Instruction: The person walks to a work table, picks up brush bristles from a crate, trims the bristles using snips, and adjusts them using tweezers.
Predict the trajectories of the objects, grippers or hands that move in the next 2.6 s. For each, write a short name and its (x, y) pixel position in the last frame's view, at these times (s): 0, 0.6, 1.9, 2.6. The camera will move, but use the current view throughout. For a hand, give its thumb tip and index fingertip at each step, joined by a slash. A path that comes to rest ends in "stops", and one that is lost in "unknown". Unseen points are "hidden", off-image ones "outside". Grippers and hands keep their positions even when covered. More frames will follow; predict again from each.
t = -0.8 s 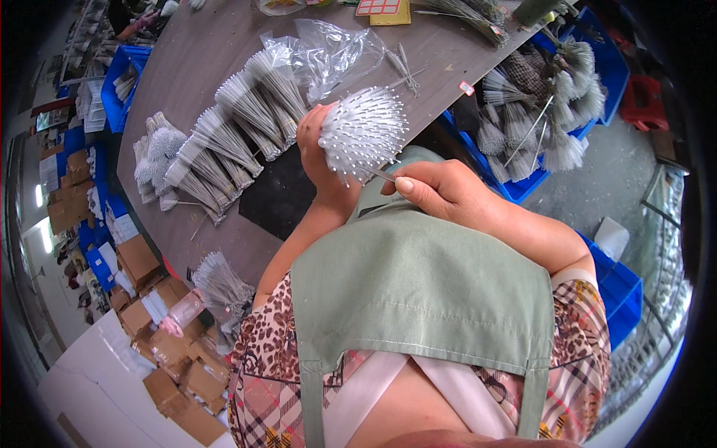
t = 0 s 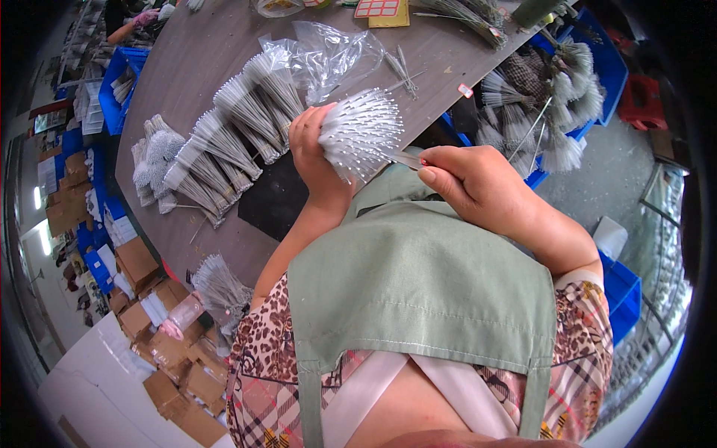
metal tweezers: (408, 160) (402, 162) (405, 170) (400, 176)
right hand: (423, 176)/(425, 171) (422, 175)/(421, 167) (423, 176)/(425, 185) (419, 186)/(413, 197)

